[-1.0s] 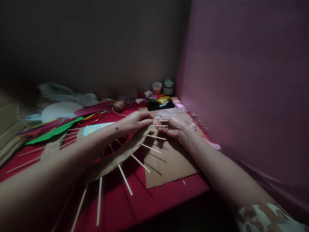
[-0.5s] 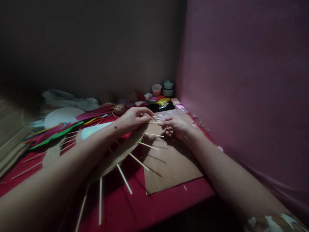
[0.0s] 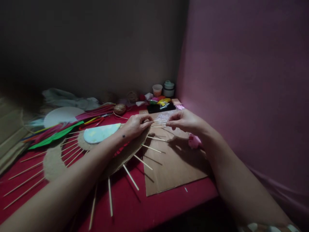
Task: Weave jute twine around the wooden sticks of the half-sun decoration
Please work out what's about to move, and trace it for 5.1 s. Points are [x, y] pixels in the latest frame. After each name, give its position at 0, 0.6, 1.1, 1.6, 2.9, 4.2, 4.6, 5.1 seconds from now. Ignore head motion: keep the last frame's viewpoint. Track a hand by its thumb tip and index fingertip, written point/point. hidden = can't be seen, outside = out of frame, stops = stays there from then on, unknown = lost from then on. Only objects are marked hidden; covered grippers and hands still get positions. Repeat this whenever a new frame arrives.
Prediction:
half-sun decoration of sticks and woven jute: [96, 153] [95, 152] [96, 147] [98, 146] [100, 149] [101, 151] [102, 150] [103, 145]
left hand: [153, 122]/[153, 124] [152, 118]/[152, 119] [151, 112]/[151, 114] [153, 119]/[151, 115] [153, 119]/[153, 114] [157, 125]/[157, 120] [157, 123]/[156, 118] [154, 118]/[153, 113]
right hand: [166, 124]/[168, 128] [152, 139]/[150, 142] [158, 142]/[145, 143] unknown

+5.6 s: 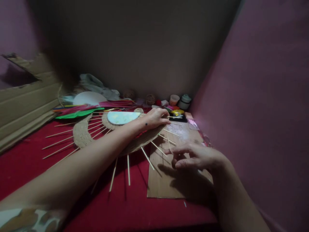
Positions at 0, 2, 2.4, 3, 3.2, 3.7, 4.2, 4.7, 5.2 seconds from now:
half-sun decoration of sticks and woven jute: [122, 133] [107, 129] [108, 131] [117, 139] stops
ball of jute twine: [139, 111] hidden hidden [238, 144] [250, 143] [203, 143] [193, 106] [176, 105] [179, 114]
left hand: [170, 122]/[169, 118] [173, 116]/[170, 112] [171, 120]/[169, 117] [166, 131]/[165, 129] [166, 132]/[164, 129] [166, 151]/[182, 147] [159, 184]/[173, 157] [179, 197]/[187, 180] [140, 148]/[133, 152]

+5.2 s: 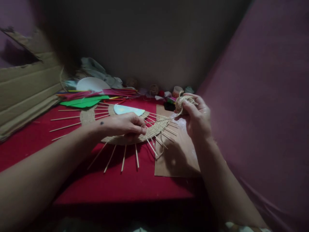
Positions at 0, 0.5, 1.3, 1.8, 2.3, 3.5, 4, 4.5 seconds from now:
ball of jute twine: [184, 104] [170, 101] [148, 98] stops
left hand: [147, 134]/[141, 137] [120, 126]/[113, 129] [116, 130]/[109, 132] [111, 130]/[106, 132] [112, 130]/[106, 127] [139, 139]/[134, 142] [138, 140]/[134, 140] [134, 148]/[132, 150]
right hand: [183, 102]/[186, 97] [165, 100]/[168, 97] [167, 117]/[163, 112] [151, 142]/[152, 120] [149, 144]/[151, 121] [156, 128]/[154, 118] [156, 129]/[155, 117] [169, 113]/[163, 107]

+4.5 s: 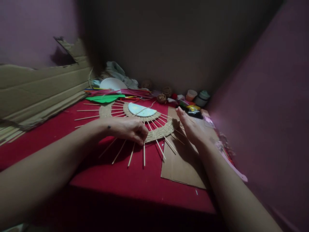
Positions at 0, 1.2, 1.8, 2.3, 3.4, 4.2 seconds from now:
left hand: [143, 144]/[141, 146] [141, 148]/[141, 151] [140, 148]/[141, 151] [141, 159]/[136, 167] [136, 180]/[135, 183] [123, 150]/[120, 156]
right hand: [182, 113]/[175, 107] [163, 130]/[158, 129] [150, 142]/[147, 145] [149, 144]/[147, 148] [144, 145]/[143, 145] [146, 143]/[143, 145]

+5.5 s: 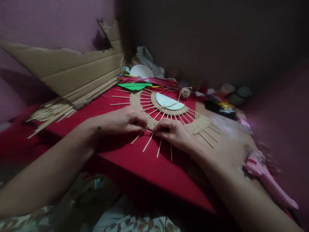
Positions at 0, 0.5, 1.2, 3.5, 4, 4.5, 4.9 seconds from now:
left hand: [146, 130]/[145, 135] [142, 146]/[139, 152] [134, 151]/[130, 160] [142, 118]/[140, 120] [142, 118]/[140, 120] [142, 117]/[141, 119] [137, 122]/[134, 123]

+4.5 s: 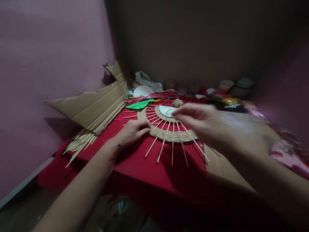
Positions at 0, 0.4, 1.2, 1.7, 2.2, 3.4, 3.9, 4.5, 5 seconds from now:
left hand: [151, 130]/[150, 131] [147, 135]/[145, 137] [140, 140]/[139, 142] [133, 147]/[127, 151] [131, 140]/[128, 144] [143, 125]/[143, 127] [143, 125]/[142, 127] [142, 124]/[143, 125] [142, 126]/[141, 128]
right hand: [179, 118]/[173, 119] [157, 135]/[152, 138] [146, 136]/[146, 138] [148, 133]/[148, 135] [148, 131]/[148, 133] unknown

